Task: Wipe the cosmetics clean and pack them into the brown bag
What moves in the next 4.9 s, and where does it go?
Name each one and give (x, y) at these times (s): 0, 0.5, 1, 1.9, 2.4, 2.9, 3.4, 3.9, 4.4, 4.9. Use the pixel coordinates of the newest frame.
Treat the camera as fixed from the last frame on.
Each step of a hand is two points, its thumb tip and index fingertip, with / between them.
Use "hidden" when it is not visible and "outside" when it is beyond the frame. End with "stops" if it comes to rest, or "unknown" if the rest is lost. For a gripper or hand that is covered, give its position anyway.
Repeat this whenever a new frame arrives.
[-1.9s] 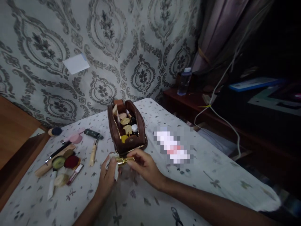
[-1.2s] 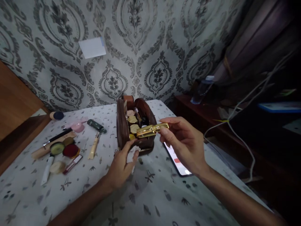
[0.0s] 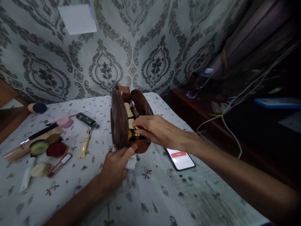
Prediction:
gold cosmetic tube: (136, 130) (136, 134) (135, 134) (134, 136) hidden hidden hidden hidden hidden (134, 132)
white wipe: (132, 163) (132, 163) (131, 163) (131, 159) (129, 156) (135, 148) (135, 155) (134, 162) (132, 160) (119, 168)
left hand: (121, 159)/(137, 146) (121, 162)/(137, 146) (121, 162)/(138, 146) (118, 160)/(132, 143) (128, 150)/(135, 152) (129, 150)/(130, 155) (127, 156)/(133, 145) (121, 165)/(134, 144) (122, 159)/(134, 148) (108, 170)/(120, 145)
right hand: (137, 130)/(137, 133) (136, 134)/(137, 137) (137, 136)/(136, 138) (136, 137)/(135, 140) (137, 134)/(136, 138) (138, 133)/(135, 138) (138, 134)/(137, 139) (137, 134)/(139, 137) (134, 135)/(138, 140) (133, 134)/(137, 141)

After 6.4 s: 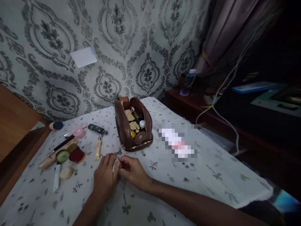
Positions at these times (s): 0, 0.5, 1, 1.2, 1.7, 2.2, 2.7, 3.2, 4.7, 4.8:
white wipe: (116, 163) (103, 171) (109, 175) (112, 168) (108, 176) (109, 176) (112, 178) (105, 174) stops
red lip gloss with silver cap: hidden (114, 164) (117, 162) (118, 160) (119, 162) (118, 166) (119, 161) (119, 164) (116, 162) (116, 162)
left hand: (115, 161)/(117, 154) (103, 153)/(107, 155) (107, 159)/(111, 156) (116, 165)/(113, 161) (104, 162)/(105, 163) (109, 162)/(110, 164) (119, 174)/(120, 178) (106, 162)/(105, 161) stops
right hand: (115, 170)/(115, 166) (112, 170)/(111, 163) (116, 160)/(116, 157) (115, 161)/(118, 160) (114, 161)/(117, 161) (113, 165)/(115, 163) (116, 159)/(117, 159) (113, 165)/(112, 162) (113, 166)/(113, 164) (113, 167)/(112, 165)

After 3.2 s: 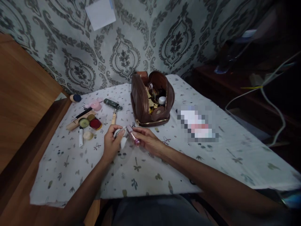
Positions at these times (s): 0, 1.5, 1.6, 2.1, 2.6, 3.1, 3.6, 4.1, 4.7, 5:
white wipe: (123, 140) (122, 140) (122, 140) (126, 147) (122, 142) (124, 145) (123, 144) (124, 146) (120, 142) (122, 144)
left hand: (124, 130)/(122, 130) (122, 131)/(121, 130) (122, 130)/(121, 130) (130, 137)/(132, 137) (123, 132)/(124, 131) (127, 135)/(128, 134) (124, 133)/(125, 133) (127, 135)/(128, 135) (122, 131)/(122, 131) (125, 133)/(126, 133)

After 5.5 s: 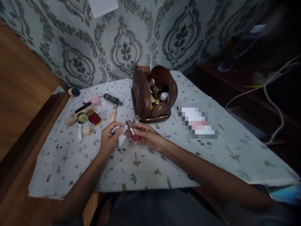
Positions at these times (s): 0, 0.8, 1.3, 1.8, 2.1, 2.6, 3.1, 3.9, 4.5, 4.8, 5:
white wipe: (121, 137) (132, 144) hidden hidden hidden (152, 115) hidden hidden hidden hidden hidden
red lip gloss with silver cap: (132, 131) (150, 121) (171, 93) (165, 102) (163, 104) (164, 104) (165, 103) (165, 103) hidden hidden hidden
left hand: (124, 128)/(124, 128) (137, 131)/(139, 129) (158, 114)/(162, 110) (154, 115)/(162, 111) (156, 114)/(162, 111) (154, 115)/(159, 108) (143, 132)/(146, 129) (135, 125)/(133, 129) (120, 125)/(119, 131) (114, 124)/(115, 125) (109, 123)/(110, 122)
right hand: (132, 131)/(129, 128) (148, 124)/(146, 105) (171, 91)/(170, 80) (166, 101)/(162, 100) (166, 102)/(163, 103) (172, 101)/(164, 102) (154, 141)/(160, 144) (153, 139)/(158, 146) (119, 110)/(115, 105) (116, 106)/(114, 101) (114, 103)/(113, 101)

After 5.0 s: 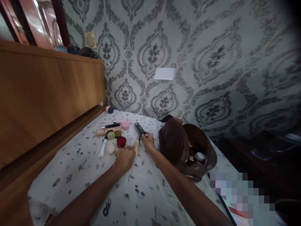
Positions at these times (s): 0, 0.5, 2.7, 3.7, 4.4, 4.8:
white wipe: hidden (138, 152) hidden hidden (139, 162) (142, 170)
dark green bottle: (141, 130) (141, 149) (151, 169) (150, 161) (150, 163) (151, 169)
left hand: (133, 152)/(133, 151) (141, 152)/(141, 150) unknown
right hand: (142, 135)/(142, 132) (149, 155)/(146, 156) (168, 178)/(161, 170) (162, 178)/(158, 174) (166, 177)/(163, 168) (170, 178)/(164, 172)

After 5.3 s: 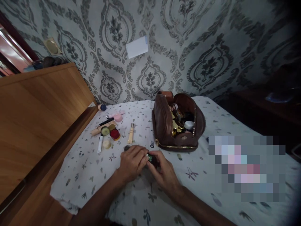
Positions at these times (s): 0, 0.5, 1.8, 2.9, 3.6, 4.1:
dark green bottle: (144, 155) (139, 153) (147, 149) (230, 119) (176, 108) (168, 114)
left hand: (147, 156)/(151, 153) (136, 159)/(134, 150) (131, 140)/(135, 141) (172, 130)/(176, 121) (172, 127)/(172, 123) (169, 128)/(170, 123)
right hand: (148, 160)/(147, 155) (150, 156)/(147, 150) (167, 156)/(164, 149) (256, 116)/(256, 107) (176, 99)/(173, 96) (169, 109)/(164, 106)

